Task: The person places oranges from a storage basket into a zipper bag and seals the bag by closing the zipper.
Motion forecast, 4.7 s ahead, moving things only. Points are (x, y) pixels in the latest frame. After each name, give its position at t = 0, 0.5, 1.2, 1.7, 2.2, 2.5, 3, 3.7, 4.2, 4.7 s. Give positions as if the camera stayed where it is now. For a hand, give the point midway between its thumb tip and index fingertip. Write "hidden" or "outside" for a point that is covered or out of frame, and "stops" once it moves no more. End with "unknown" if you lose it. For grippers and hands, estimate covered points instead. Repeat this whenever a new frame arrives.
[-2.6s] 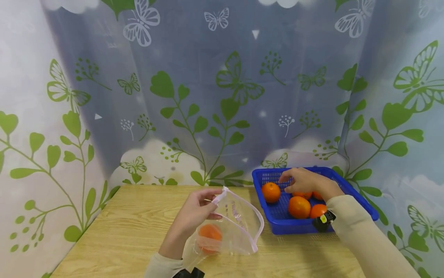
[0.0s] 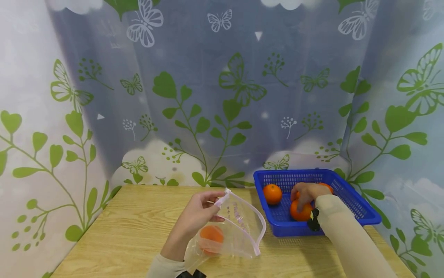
orange: (300, 210) (300, 210) (293, 208) (289, 205) (290, 203) (288, 203) (286, 203) (288, 204) (288, 205) (288, 209)
right hand: (292, 202) (292, 203) (285, 201) (283, 197) (283, 197) (282, 197) (281, 196) (284, 197) (285, 199) (285, 202)

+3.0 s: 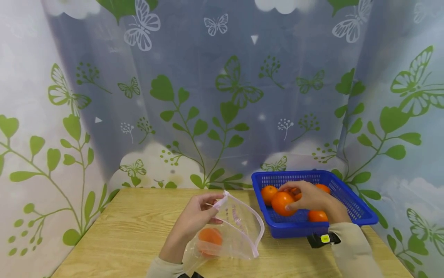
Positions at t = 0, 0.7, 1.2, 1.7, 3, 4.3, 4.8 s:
orange: (284, 204) (285, 205) (286, 206) (286, 210) (274, 208) (261, 215) (255, 220)
right hand: (278, 198) (281, 198) (282, 200) (282, 203) (272, 203) (260, 210) (253, 215)

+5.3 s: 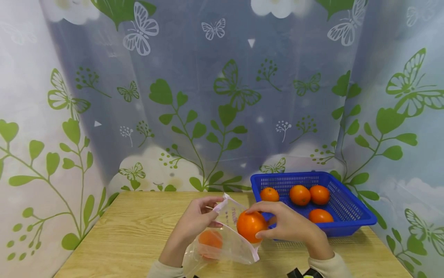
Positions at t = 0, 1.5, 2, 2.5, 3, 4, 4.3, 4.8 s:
orange: (251, 226) (245, 234) (244, 234) (237, 242) (232, 243) stops
right hand: (249, 220) (241, 227) (239, 228) (241, 229) (243, 227) (247, 221) (249, 220) (256, 216)

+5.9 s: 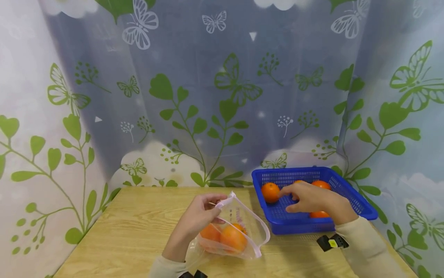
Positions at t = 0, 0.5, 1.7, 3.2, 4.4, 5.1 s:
orange: (320, 214) (320, 214) (320, 214) (317, 208) (305, 200) (297, 202)
right hand: (278, 202) (289, 199) (308, 206) (307, 202) (295, 195) (289, 197)

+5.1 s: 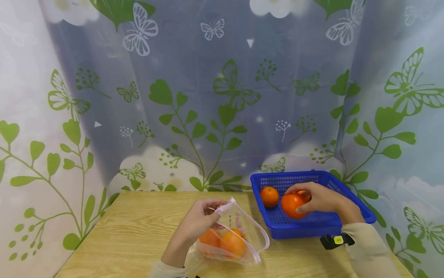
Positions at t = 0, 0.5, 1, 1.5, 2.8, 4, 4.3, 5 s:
orange: (294, 205) (288, 206) (286, 210) (285, 214) (273, 217) (251, 222) (248, 223) (245, 225)
right hand: (287, 200) (282, 201) (281, 204) (282, 207) (272, 212) (250, 219) (246, 220) (243, 223)

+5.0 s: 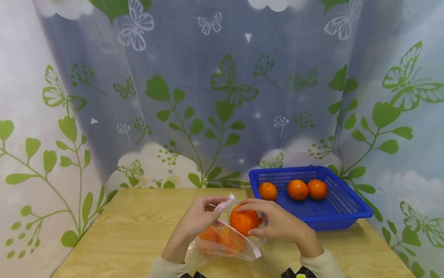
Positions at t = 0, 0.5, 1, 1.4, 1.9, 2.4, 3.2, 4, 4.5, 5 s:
clear zipper bag: (228, 232) (227, 233) (227, 233) (226, 233) (224, 234) (224, 233) (224, 234) (221, 236) (220, 236) (218, 232)
orange: (243, 221) (243, 221) (241, 219) (239, 220) (238, 222) (236, 220) (226, 220) (218, 222) (215, 222) (206, 223)
left hand: (226, 201) (227, 201) (227, 202) (228, 203) (226, 204) (227, 203) (225, 203) (225, 201) (225, 199) (218, 195)
right hand: (241, 219) (241, 219) (239, 217) (237, 216) (237, 221) (236, 219) (237, 216) (231, 219) (230, 219) (237, 213)

